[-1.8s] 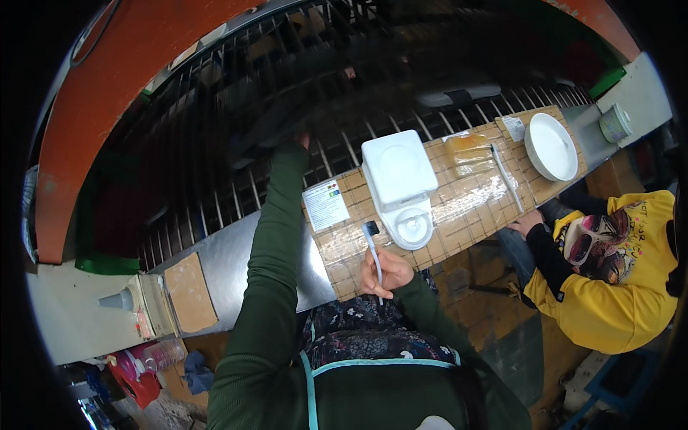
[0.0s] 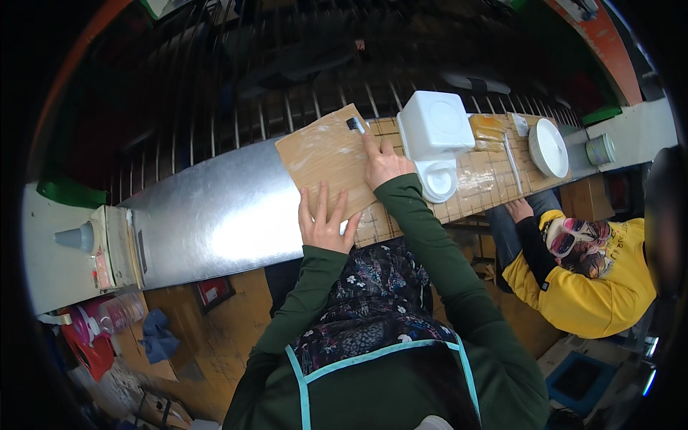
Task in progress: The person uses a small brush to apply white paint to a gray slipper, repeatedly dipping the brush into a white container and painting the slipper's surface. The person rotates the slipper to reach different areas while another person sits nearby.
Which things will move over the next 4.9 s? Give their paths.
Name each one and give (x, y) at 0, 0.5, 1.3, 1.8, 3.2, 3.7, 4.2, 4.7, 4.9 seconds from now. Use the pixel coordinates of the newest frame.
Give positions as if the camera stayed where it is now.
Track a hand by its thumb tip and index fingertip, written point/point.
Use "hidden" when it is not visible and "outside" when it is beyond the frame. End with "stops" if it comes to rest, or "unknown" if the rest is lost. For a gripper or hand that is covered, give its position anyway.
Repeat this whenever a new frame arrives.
small white brush with black bristles: (362, 132) (373, 175) (386, 164) (355, 147) (410, 166) (384, 179) (392, 183) (412, 195) (404, 169)
brown cardboard square: (328, 163) (332, 159) (324, 160) (332, 158) (327, 162) (333, 158) (332, 163) (341, 191) (352, 194)
left hand: (356, 218)/(342, 192) (357, 216)/(347, 195) (361, 217)/(350, 194) (364, 215)/(349, 190) (369, 205)/(349, 185) (364, 232)/(360, 213) (368, 231)/(364, 210) (336, 246)/(345, 230) (339, 237)/(351, 224)
right hand: (376, 164)/(372, 138) (380, 213)/(379, 182) (397, 192)/(390, 166) (375, 176)/(364, 144) (419, 184)/(407, 163) (403, 200)/(389, 179) (405, 202)/(400, 178) (420, 200)/(408, 185) (408, 189)/(408, 170)

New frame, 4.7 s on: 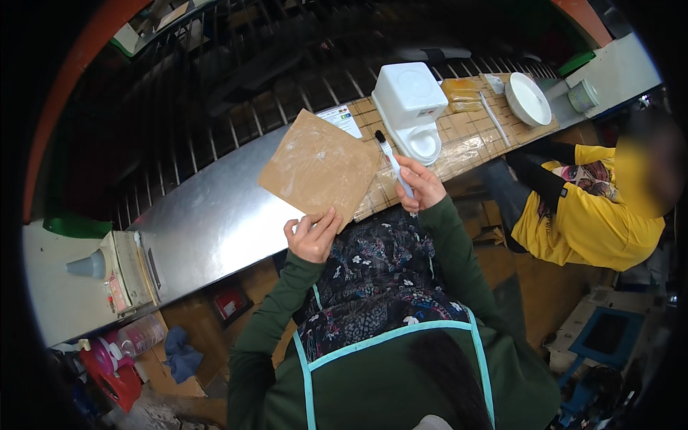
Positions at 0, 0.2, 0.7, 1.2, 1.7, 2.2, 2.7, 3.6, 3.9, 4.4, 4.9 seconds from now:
small white brush with black bristles: (394, 166) (381, 142) (385, 148) (393, 151) (395, 157) (371, 139) (397, 171) (360, 140) (368, 160) (365, 145) (390, 140)
brown cardboard square: (319, 170) (320, 165) (331, 165) (344, 166) (338, 163) (320, 170) (320, 161) (311, 171) (310, 163) (315, 166) (320, 158)
left hand: (332, 229)/(336, 211) (330, 218)/(338, 201) (371, 183)/(386, 168) (391, 174)/(398, 156) (374, 175)/(389, 155) (355, 187)/(366, 172) (356, 183)/(366, 163) (350, 191)/(358, 177) (346, 181)/(351, 166) (354, 183)/(357, 170) (356, 180)/(359, 164)
right hand: (402, 168)/(389, 157) (389, 160)/(386, 143) (392, 168)/(388, 155) (396, 177)/(395, 159) (406, 175)/(398, 159) (384, 155)/(379, 143) (405, 179)/(387, 169) (376, 153)/(370, 141) (382, 174)/(377, 157) (380, 158)/(373, 141) (397, 146)/(382, 137)

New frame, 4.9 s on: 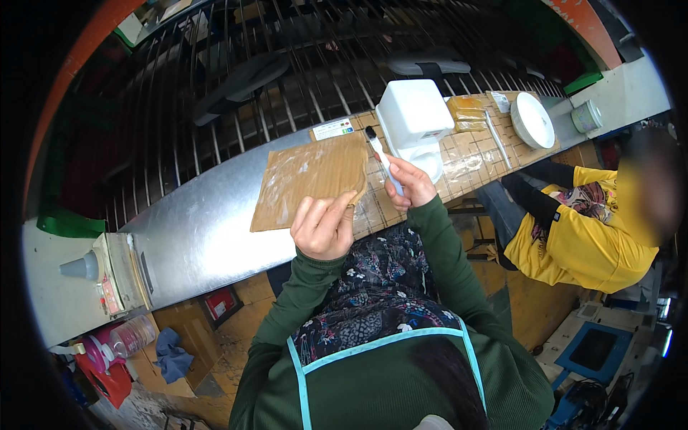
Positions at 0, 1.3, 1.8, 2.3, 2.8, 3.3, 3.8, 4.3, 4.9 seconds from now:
small white brush with black bristles: (384, 159) (363, 150) (368, 153) (379, 140) (414, 166) (414, 166) (403, 167) (397, 168) (403, 173)
brown cardboard square: (310, 181) (307, 181) (307, 181) (248, 210) (188, 233) (172, 250) stops
left hand: (345, 204)/(350, 190) (342, 202)/(342, 191) (339, 205)/(343, 188) (264, 251)/(262, 241) (218, 284)/(210, 271) (216, 278)/(210, 278) (278, 228)/(277, 232) (295, 230)/(301, 241) (311, 224)/(315, 240)
right hand: (391, 166)/(376, 155) (381, 170)/(376, 148) (380, 177)/(377, 156) (384, 146)/(372, 132) (420, 168)/(404, 168) (419, 167)/(405, 167) (411, 164)/(396, 165) (406, 168)/(391, 167) (412, 169)/(396, 170)

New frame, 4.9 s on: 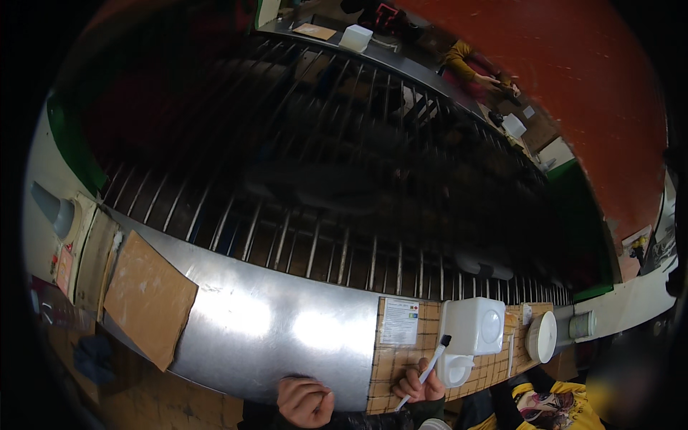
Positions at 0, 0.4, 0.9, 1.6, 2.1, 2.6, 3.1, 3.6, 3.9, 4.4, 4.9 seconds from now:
small white brush with black bristles: (427, 370) (434, 370) (436, 372) (439, 373) (439, 373) (438, 372) (439, 370) (425, 374) (470, 405) (468, 382) (460, 363)
gray slipper with black strap: (484, 266) (484, 266) (484, 266) (484, 266) (484, 266) (484, 266) (484, 266) (484, 266) (484, 266) (480, 265) (450, 380)
left hand: (330, 389)/(322, 400) (334, 390)/(327, 395) (337, 389)/(328, 394) (337, 387)/(333, 386) (342, 387)/(338, 384) (343, 385)/(340, 384) (346, 386)/(341, 386) (327, 365)/(327, 357) (390, 245)/(380, 234) (437, 214)/(425, 207) (319, 401)/(356, 398)
right hand: (435, 369)/(423, 367) (441, 371)/(429, 368) (441, 371)/(430, 373) (442, 372)/(431, 371) (442, 371)/(432, 371) (445, 372)/(434, 372) (444, 371)/(434, 373) (431, 384)/(420, 382) (461, 410)/(454, 401) (473, 390)/(476, 387) (469, 368)/(471, 365)

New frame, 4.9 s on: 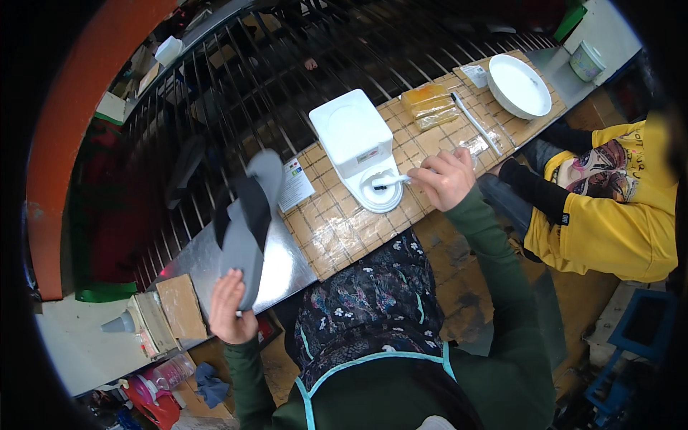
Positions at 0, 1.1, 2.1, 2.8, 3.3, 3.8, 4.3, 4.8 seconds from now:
small white brush with black bristles: (398, 180) (409, 178) (405, 188) (413, 190) (309, 197) (298, 156) (308, 118) (316, 140)
gray slipper with black strap: (248, 226) (242, 225) (223, 250) (244, 236) (269, 214) (282, 217) (273, 221) (275, 228)
left hand: (240, 295)/(241, 279) (252, 237)/(242, 206) (200, 284)/(220, 240) (217, 265)/(245, 222) (254, 260)/(286, 193) (284, 278)/(299, 210) (288, 287)/(298, 248) (289, 287)/(294, 241)
right hand: (419, 178)/(413, 173) (426, 185)/(422, 178) (417, 192)/(417, 185) (425, 192)/(422, 198) (331, 208)/(322, 186) (321, 173)/(309, 153) (338, 130)/(326, 112) (349, 140)/(332, 126)

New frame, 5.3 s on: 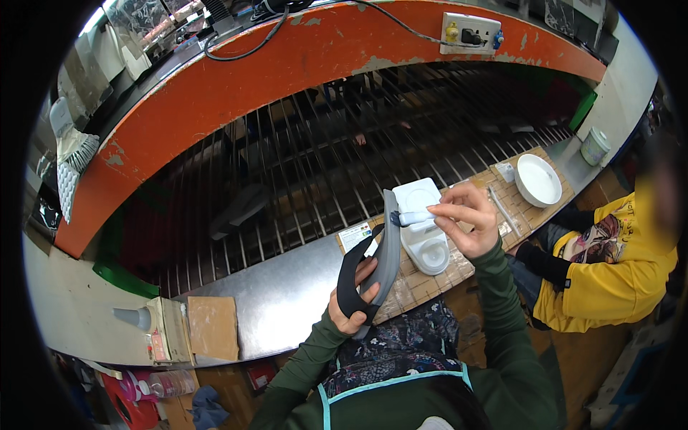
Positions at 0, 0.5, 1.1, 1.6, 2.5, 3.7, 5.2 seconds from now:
small white brush with black bristles: (418, 216) (417, 222) (417, 224) (417, 227) (421, 220) (422, 217) (420, 230)
gray slipper with black strap: (375, 266) (374, 266) (375, 266) (377, 264) hidden (387, 263) (389, 259)
left hand: (360, 317)/(382, 283) (359, 311)/(378, 269) (358, 300)/(376, 258) (355, 287)/(375, 252) unknown

